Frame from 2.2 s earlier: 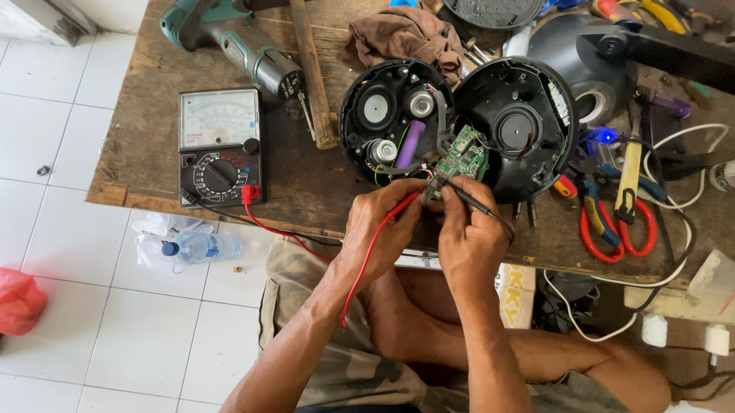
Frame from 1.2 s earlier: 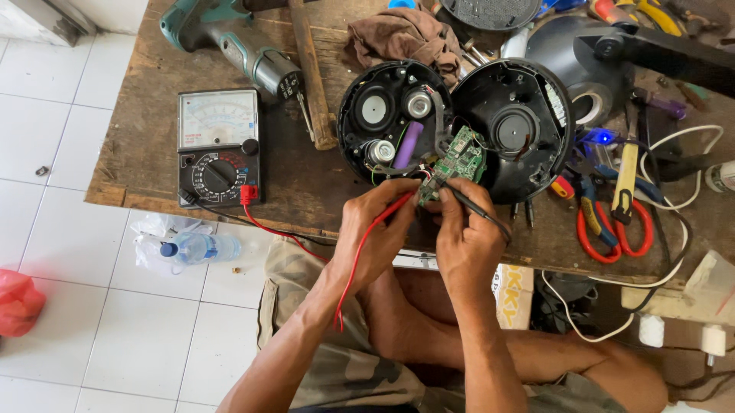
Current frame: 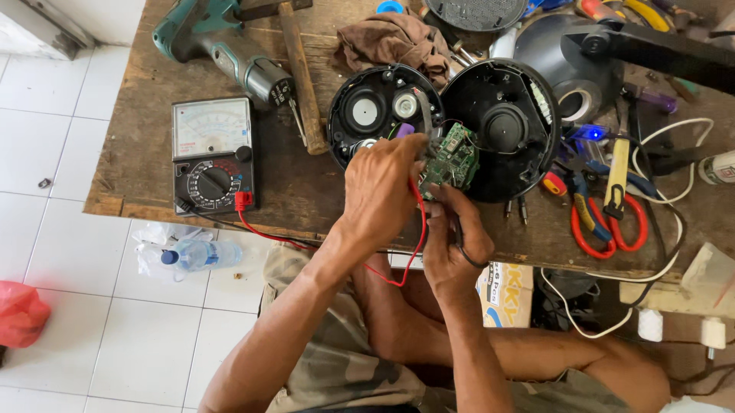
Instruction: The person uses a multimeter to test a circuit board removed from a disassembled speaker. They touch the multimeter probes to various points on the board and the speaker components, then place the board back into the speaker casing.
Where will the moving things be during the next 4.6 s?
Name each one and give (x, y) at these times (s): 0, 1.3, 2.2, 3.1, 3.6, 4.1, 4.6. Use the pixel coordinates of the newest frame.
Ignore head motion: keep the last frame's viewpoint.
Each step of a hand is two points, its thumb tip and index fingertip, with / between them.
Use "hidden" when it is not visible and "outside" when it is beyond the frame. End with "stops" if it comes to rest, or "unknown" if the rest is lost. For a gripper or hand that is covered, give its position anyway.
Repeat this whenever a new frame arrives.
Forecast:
red multimeter probe: (415, 189) (402, 185) (392, 183) (400, 180) (404, 168) (398, 164) (395, 168)
black multimeter probe: (457, 229) (462, 231) (444, 228) (447, 235) (430, 255) (451, 249) (452, 244)
left hand: (420, 167)/(422, 148) (405, 168)/(412, 153) (414, 160)/(424, 159) (423, 167)/(433, 164) (418, 154)/(424, 142) (419, 153)/(426, 141) (424, 166)/(443, 159)
right hand: (439, 203)/(441, 187) (442, 196)/(458, 192) (418, 194)/(434, 181) (435, 196)/(446, 185) (425, 205)/(432, 196) (445, 198)/(450, 196) (448, 193)/(451, 195)

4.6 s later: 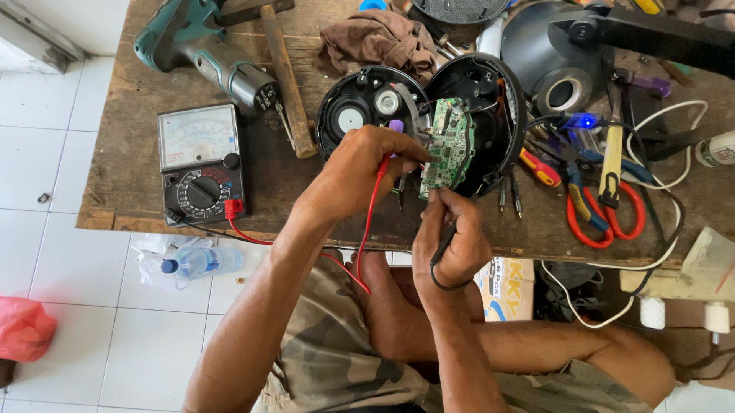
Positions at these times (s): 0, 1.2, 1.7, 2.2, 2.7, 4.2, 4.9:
green circuit board: (447, 147) (449, 130) (448, 132) (450, 133) (450, 134) (450, 143) (451, 145)
red multimeter probe: (382, 168) (389, 167) (401, 178) (405, 177) (401, 180) (412, 192) (381, 215)
black multimeter probe: (443, 241) (453, 226) (447, 227) (447, 226) (447, 227) (456, 224) (458, 229)
left hand: (412, 164)/(431, 156) (422, 163)/(432, 157) (419, 165)/(427, 154) (415, 162)/(425, 151) (410, 161)/(421, 150) (412, 173)/(431, 162) (395, 191)/(406, 173)
right hand: (438, 190)/(441, 192) (442, 182)/(453, 174) (437, 179)/(446, 174) (433, 181)/(442, 177) (432, 184)/(442, 179) (440, 189)/(444, 189) (441, 196)/(450, 180)

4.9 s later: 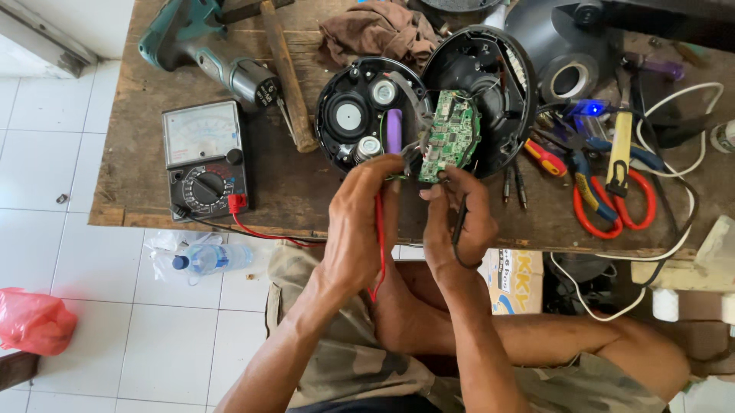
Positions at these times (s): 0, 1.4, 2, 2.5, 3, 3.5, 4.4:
green circuit board: (450, 135) (407, 114) (406, 107) (406, 112) (404, 113) stops
red multimeter probe: (379, 206) (351, 196) (387, 163) (376, 176) stops
black multimeter probe: (459, 220) (423, 198) (425, 199) (428, 197) (451, 188) (446, 177) (442, 174)
left hand: (393, 183)/(404, 164) (371, 164)/(356, 134) (399, 159)/(395, 122) (393, 163)/(395, 150) (393, 167)/(392, 155) (394, 168)/(397, 154) (395, 165)/(399, 154)
right hand: (441, 187)/(450, 170) (416, 167)/(408, 130) (418, 168)/(410, 135) (419, 169)/(412, 137) (440, 170)/(432, 145) (428, 170)/(426, 158) (420, 163)/(421, 156)

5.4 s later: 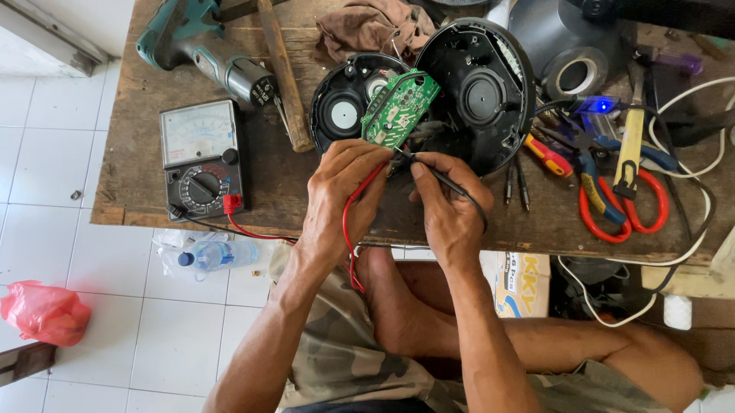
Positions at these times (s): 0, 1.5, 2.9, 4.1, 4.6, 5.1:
red multimeter probe: (370, 180) (351, 299) (432, 303) (377, 325) stops
black multimeter probe: (442, 178) (459, 238) (404, 345) (404, 339) stops
black speaker casing cover: (475, 96) (475, 96) (462, 156) (399, 128) (404, 129) (411, 132)
black charging cable: (551, 104) (551, 104) (551, 104) (500, 161) (497, 163) (499, 168)
left hand: (390, 166)/(394, 154) (362, 266)/(375, 230) (447, 213)/(428, 184) (411, 195)/(404, 189) (413, 194)/(406, 187) (414, 198)/(406, 193)
right hand: (418, 164)/(418, 155) (453, 230)/(435, 229) (424, 323)/(438, 337) (465, 181)/(474, 156) (465, 163)/(471, 155) (464, 167)/(470, 157)

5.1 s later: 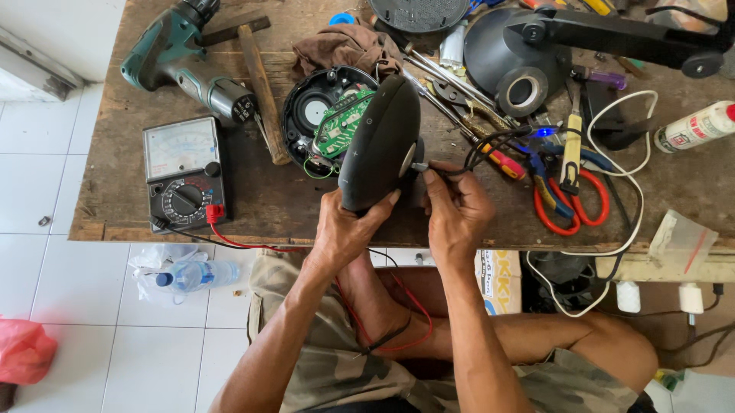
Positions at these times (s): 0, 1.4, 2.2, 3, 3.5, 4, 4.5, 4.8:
black speaker casing cover: (380, 142) (397, 150) (398, 153) (404, 151) (410, 153) (415, 153) stops
black charging cable: (455, 169) (458, 169) (456, 170) (460, 167) (466, 164) (469, 158) (484, 133) (484, 132)
left hand: (387, 203)/(380, 200) (398, 203)/(386, 201) (402, 201)/(389, 200) (406, 202)/(402, 202) (406, 207)/(404, 183) (402, 212)/(404, 175) stops

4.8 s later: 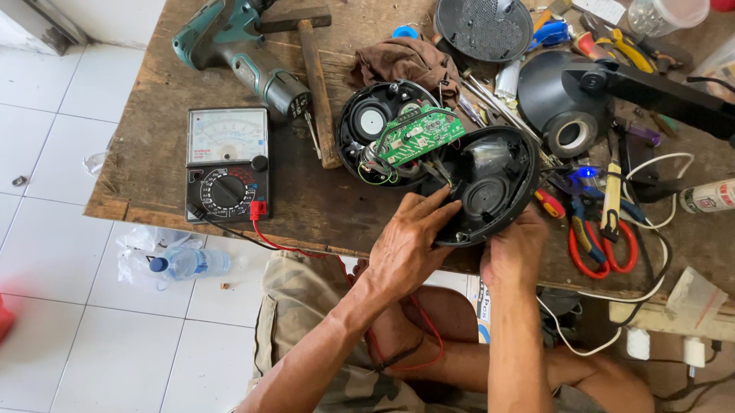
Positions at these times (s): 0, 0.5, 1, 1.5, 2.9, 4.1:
black speaker casing cover: (483, 186) (485, 189) (488, 189) (487, 189) (478, 181) (469, 172)
black charging cable: (547, 171) (552, 171) (558, 170) (555, 172) (533, 179) (521, 196)
left hand: (454, 242)/(460, 203) (452, 238)/(460, 204) (454, 241)/(461, 205) (454, 243)/(457, 209) (453, 240)/(458, 208) (469, 217)/(454, 216)
right hand: (473, 197)/(480, 196) (470, 199)/(477, 195) (471, 201)/(478, 196) (472, 202)/(480, 196) (478, 197)/(487, 188) (482, 202)/(494, 188)

